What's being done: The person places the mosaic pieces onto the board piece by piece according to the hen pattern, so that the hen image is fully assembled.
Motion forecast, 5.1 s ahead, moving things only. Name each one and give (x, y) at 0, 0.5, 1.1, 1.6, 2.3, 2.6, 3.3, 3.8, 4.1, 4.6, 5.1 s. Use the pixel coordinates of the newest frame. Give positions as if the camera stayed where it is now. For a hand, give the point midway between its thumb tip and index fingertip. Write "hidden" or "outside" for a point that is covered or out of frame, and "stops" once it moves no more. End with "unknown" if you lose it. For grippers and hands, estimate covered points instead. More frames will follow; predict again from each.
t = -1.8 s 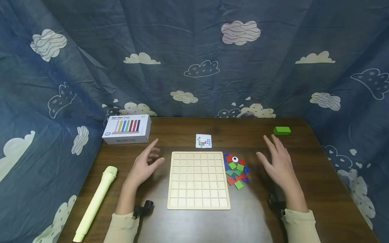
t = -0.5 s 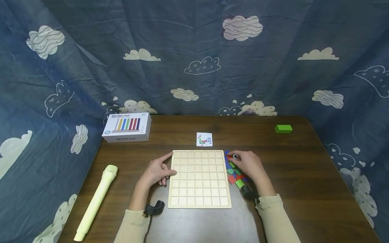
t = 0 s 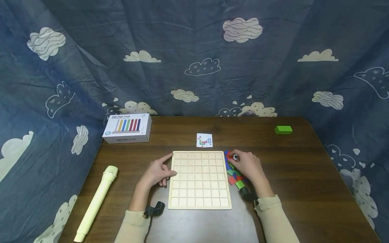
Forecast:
red quarter-circle piece: (230, 157) (230, 156) (231, 155) (230, 154) (209, 152) (195, 154) (186, 162) stops
right hand: (234, 157) (235, 156) (238, 155) (238, 154) (218, 152) (202, 154) (193, 161) (193, 161) (193, 160) (208, 151) (236, 147)

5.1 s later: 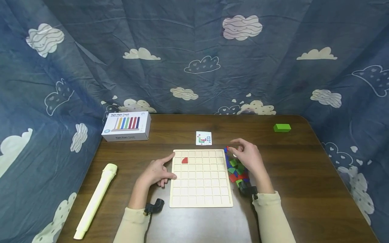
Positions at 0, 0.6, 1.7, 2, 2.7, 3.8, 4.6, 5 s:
white eye piece: (236, 154) (236, 154) (229, 148) (218, 149) (190, 157) (185, 167) stops
right hand: (235, 145) (242, 154) (235, 148) (224, 150) (196, 157) (191, 166) (196, 161) (229, 144)

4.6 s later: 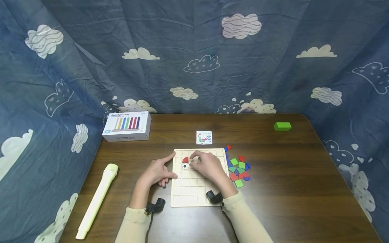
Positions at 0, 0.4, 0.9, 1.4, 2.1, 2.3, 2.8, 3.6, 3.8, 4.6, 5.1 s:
red triangle piece: (229, 147) (229, 147) (229, 147) (229, 147) (230, 147) (229, 146) (201, 150) (179, 167) stops
right hand: (197, 161) (229, 143) (235, 146) (233, 146) (237, 147) (235, 146) (209, 151) (186, 166) stops

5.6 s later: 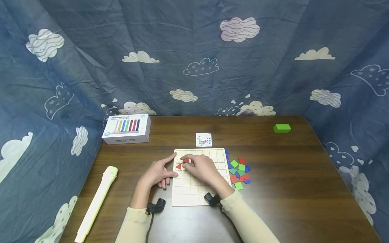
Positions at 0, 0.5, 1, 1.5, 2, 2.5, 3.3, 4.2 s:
green square piece: (234, 163) (234, 163) (234, 163) (234, 161) (234, 159) (212, 156) (188, 172) (187, 173)
right hand: (189, 161) (223, 147) (243, 157) (240, 162) (240, 160) (220, 157) (196, 171) (195, 171)

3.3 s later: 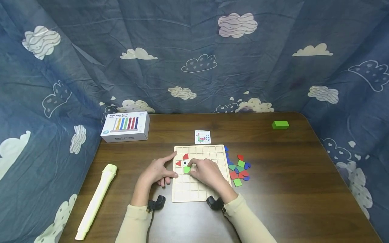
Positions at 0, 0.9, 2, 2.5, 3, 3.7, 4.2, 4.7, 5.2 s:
green square piece: (241, 163) (241, 163) (241, 164) (241, 163) (240, 164) (240, 162) (204, 165) (187, 178) (185, 178)
right hand: (195, 169) (194, 168) (248, 163) (248, 164) (248, 164) (247, 162) (212, 165) (196, 176) (192, 175)

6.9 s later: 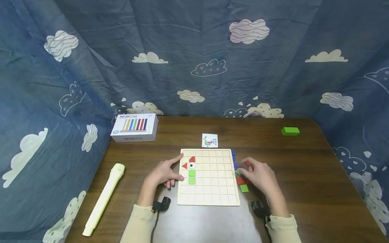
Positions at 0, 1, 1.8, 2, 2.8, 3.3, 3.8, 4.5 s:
teal quarter-circle piece: (238, 173) (242, 171) (243, 168) (243, 168) (242, 165) (232, 164) (210, 170) (192, 189)
right hand: (243, 166) (244, 170) (249, 167) (249, 169) (249, 167) (240, 165) (217, 171) (199, 187)

